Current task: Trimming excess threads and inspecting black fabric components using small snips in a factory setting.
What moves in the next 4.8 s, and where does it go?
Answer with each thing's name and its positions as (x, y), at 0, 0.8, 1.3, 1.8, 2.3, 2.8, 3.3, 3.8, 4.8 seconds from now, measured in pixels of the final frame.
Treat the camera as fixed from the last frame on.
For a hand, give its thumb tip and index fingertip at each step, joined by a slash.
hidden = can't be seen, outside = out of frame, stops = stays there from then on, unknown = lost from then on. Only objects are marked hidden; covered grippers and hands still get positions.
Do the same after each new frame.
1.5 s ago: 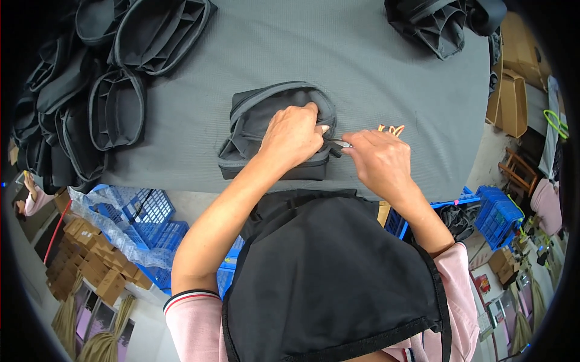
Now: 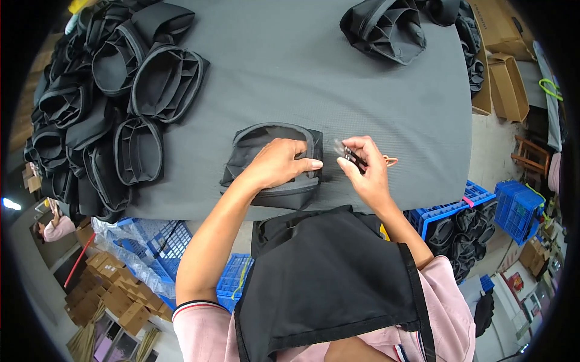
black fabric zip pouch: (272, 166) (285, 173) (283, 178) (296, 179) (295, 183) (296, 181) hidden hidden hidden
small thread snips: (351, 157) (344, 154) (343, 144) (355, 165) (340, 189) (344, 186) (363, 152) (449, 62) (337, 55)
black fabric zip pouch: (384, 30) (384, 30) (384, 30) (384, 30) (384, 30) (384, 30) (384, 30) (384, 30) (253, 41)
left hand: (321, 164)/(300, 166) (330, 178)/(313, 165) (324, 178)/(317, 167) (317, 153)/(314, 156) (309, 151)/(307, 160) (312, 152)/(314, 160) unknown
right hand: (341, 159)/(348, 142) (342, 161)/(345, 147) (336, 141)/(325, 148) (346, 167)/(351, 153) (337, 193)/(341, 180) (347, 190)/(348, 182) (348, 155)/(349, 144) (433, 51)/(431, 55) (316, 54)/(317, 57)

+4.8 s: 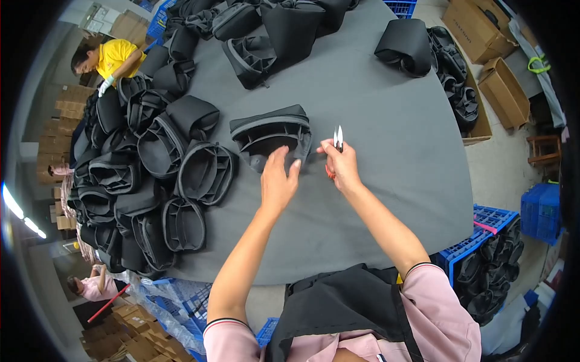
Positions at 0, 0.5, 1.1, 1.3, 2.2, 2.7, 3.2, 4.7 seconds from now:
small thread snips: (338, 142) (333, 174) (345, 193) (349, 194) (337, 194) (345, 200) (334, 206) (335, 190)
black fabric zip pouch: (271, 138) (277, 173) (287, 184) (287, 185) (291, 184) (294, 183) (297, 183) (291, 194)
left hand: (299, 162)/(285, 150) (309, 170)/(300, 182) (317, 188)/(307, 200) (318, 188)/(307, 200) (320, 189)/(307, 200) (321, 192)/(312, 194) (325, 191)/(315, 194) (315, 223)/(312, 221)
right hand: (321, 145)/(322, 147) (318, 179)/(321, 177) (338, 197)/(342, 188) (341, 197)/(344, 188) (338, 199)/(337, 190) (338, 204)/(341, 196) (333, 211)/(334, 202) (321, 197)/(328, 198)

